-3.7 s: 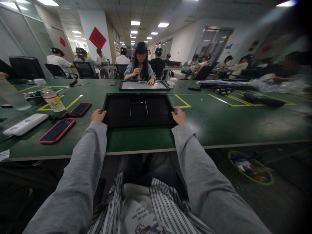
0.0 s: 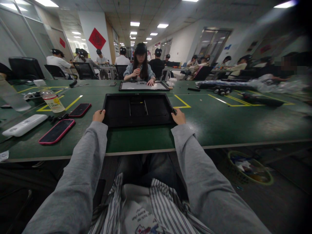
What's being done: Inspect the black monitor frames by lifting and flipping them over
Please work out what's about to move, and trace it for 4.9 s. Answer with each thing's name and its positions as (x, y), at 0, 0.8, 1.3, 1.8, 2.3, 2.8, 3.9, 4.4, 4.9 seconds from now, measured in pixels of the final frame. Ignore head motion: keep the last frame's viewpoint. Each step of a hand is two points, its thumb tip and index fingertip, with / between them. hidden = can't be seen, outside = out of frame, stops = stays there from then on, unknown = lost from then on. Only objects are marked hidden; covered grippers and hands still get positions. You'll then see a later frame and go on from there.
thin black monitor bezel frame: (138, 110) (139, 94) (139, 107) (139, 109) (138, 109) (139, 109) (140, 109) (153, 107) (143, 108)
black monitor back housing: (138, 110) (138, 110) (138, 110) (138, 110) (138, 110) (138, 110) (140, 109) (153, 107) (143, 108)
left hand: (105, 111)/(102, 110) (100, 103)/(92, 93) (105, 112)/(104, 108) (106, 113)/(104, 110) (106, 112)/(104, 112) (105, 111)/(103, 114) (108, 111)/(105, 113) (144, 118)/(140, 117) unknown
right hand: (172, 113)/(174, 108) (181, 105)/(185, 96) (174, 112)/(174, 106) (173, 113)/(173, 107) (173, 112)/(173, 107) (173, 112)/(173, 108) (178, 110)/(178, 106) (176, 111)/(176, 107) (177, 111)/(179, 108)

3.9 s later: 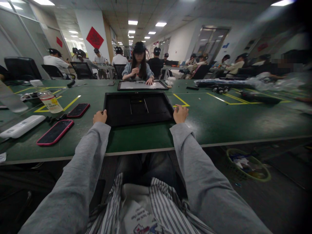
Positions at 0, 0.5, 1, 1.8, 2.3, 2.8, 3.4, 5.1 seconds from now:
thin black monitor bezel frame: (139, 108) (151, 106) (142, 107) (139, 107) (139, 92) (139, 107) stops
black monitor back housing: (139, 108) (151, 106) (142, 107) (139, 108) stops
left hand: (107, 111)/(104, 113) (142, 117)/(139, 117) unknown
right hand: (176, 109)/(176, 105) (175, 109)/(175, 106) (176, 110)/(178, 107) (174, 112)/(174, 107) (183, 104)/(186, 94) (175, 111)/(175, 106) (174, 113)/(174, 107) (177, 110)/(176, 107)

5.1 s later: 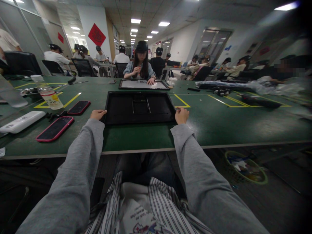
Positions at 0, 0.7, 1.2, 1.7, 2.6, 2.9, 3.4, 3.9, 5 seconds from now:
thin black monitor bezel frame: (141, 107) (145, 108) (143, 107) (140, 106) (139, 104) (141, 93) (140, 105) stops
left hand: (108, 111)/(106, 112) (120, 119)/(116, 121) (113, 113)/(110, 114) (108, 112)/(104, 111) (105, 108)/(105, 106) (101, 102)/(97, 97) (106, 110)/(106, 108) (106, 111)/(106, 111) (107, 110)/(104, 111)
right hand: (178, 111)/(177, 108) (178, 111)/(178, 109) (178, 111)/(178, 110) (174, 113)/(175, 109) (176, 111)/(175, 105) (181, 105)/(184, 95) (175, 112)/(175, 106) stops

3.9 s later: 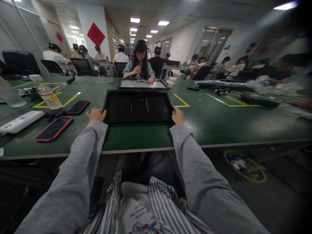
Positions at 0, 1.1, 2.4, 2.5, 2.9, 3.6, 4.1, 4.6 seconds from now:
thin black monitor bezel frame: (139, 106) (139, 106) (139, 107) (139, 107) (139, 107) (139, 107) (139, 102) (139, 96)
left hand: (105, 111)/(105, 110) (106, 110)/(104, 110) (106, 110)/(105, 106) (106, 110)/(104, 106) (106, 111)/(105, 108) (107, 111)/(104, 107) (104, 107)/(105, 102) (102, 104)/(99, 95)
right hand: (174, 112)/(174, 106) (174, 111)/(173, 107) (174, 112)/(175, 107) (174, 111)/(176, 106) (174, 112)/(174, 107) (174, 112)/(174, 107) (176, 109)/(177, 103) (180, 105)/(182, 97)

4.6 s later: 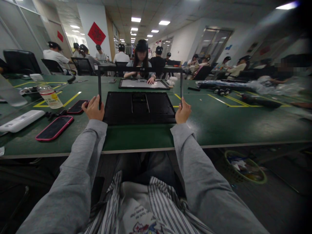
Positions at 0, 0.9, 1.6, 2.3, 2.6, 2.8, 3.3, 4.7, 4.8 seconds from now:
thin black monitor bezel frame: (140, 96) (140, 106) (140, 106) (140, 107) (140, 107) (140, 107) (140, 107) (140, 103) (140, 100)
left hand: (103, 104)/(100, 95) (106, 111)/(104, 106) (106, 111)/(104, 106) (106, 111)/(104, 107) (107, 111)/(104, 107) (107, 111)/(104, 106) (106, 111)/(104, 106) (105, 109)/(103, 102) (104, 106)/(100, 99)
right hand: (181, 105)/(183, 97) (175, 112)/(174, 107) (175, 113)/(174, 107) (175, 112)/(174, 107) (174, 112)/(174, 107) (174, 112)/(174, 107) (175, 113)/(174, 107) (176, 111)/(176, 104) (178, 108)/(180, 100)

